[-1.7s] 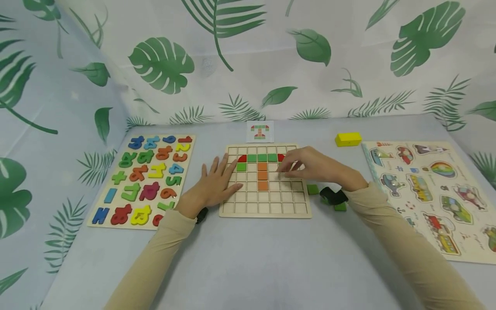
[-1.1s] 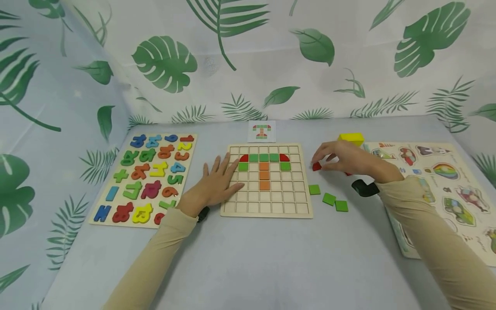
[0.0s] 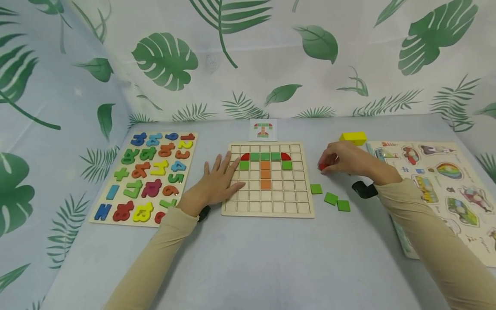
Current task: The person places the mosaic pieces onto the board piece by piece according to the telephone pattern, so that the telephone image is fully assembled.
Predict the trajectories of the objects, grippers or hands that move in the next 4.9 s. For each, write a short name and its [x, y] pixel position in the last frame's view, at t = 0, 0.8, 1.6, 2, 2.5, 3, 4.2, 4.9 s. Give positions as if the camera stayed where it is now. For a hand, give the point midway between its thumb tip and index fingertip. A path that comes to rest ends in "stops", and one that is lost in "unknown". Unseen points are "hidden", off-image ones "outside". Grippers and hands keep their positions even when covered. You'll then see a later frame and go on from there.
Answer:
red quarter-circle tile: [322, 165] [300, 167] [277, 186] stops
right hand: [329, 171] [306, 173] [283, 185] [283, 184] [283, 184] [284, 185] [356, 170] [358, 170]

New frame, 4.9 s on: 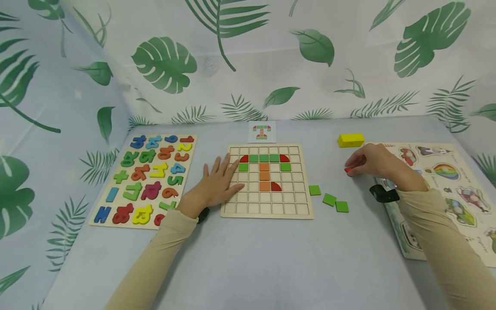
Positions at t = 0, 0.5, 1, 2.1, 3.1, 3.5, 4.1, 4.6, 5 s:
red quarter-circle tile: [349, 171] [330, 167] [262, 175] [254, 187] stops
right hand: [355, 171] [333, 169] [272, 176] [260, 186] [261, 188] [286, 177] [317, 190] [319, 191] [321, 192]

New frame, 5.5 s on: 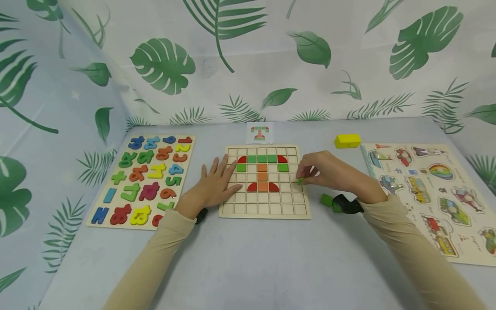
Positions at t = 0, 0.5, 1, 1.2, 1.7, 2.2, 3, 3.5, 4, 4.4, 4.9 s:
green square tile: [301, 182] [262, 183] [252, 195] stops
right hand: [308, 184] [270, 184] [259, 193] [257, 195] [256, 196] [257, 197] [295, 191] [328, 202] [331, 201] stops

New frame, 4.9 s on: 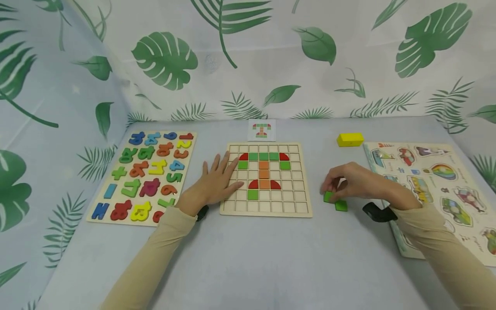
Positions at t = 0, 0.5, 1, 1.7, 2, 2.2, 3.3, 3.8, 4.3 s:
green square tile: [329, 197] [314, 182] [276, 179] [265, 193] stops
right hand: [334, 198] [320, 183] [284, 179] [273, 190] [272, 192] [271, 194] [271, 195] [288, 188] [333, 197]

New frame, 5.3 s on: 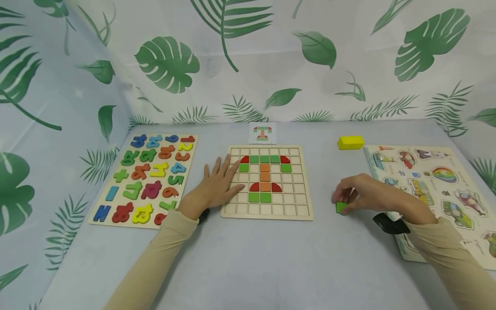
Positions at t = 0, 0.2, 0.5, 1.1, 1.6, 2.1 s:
green square tile: [341, 208] [339, 207] [328, 205] [283, 189] [278, 196] [278, 197]
right hand: [345, 210] [344, 209] [333, 206] [292, 189] [286, 195] [283, 197]

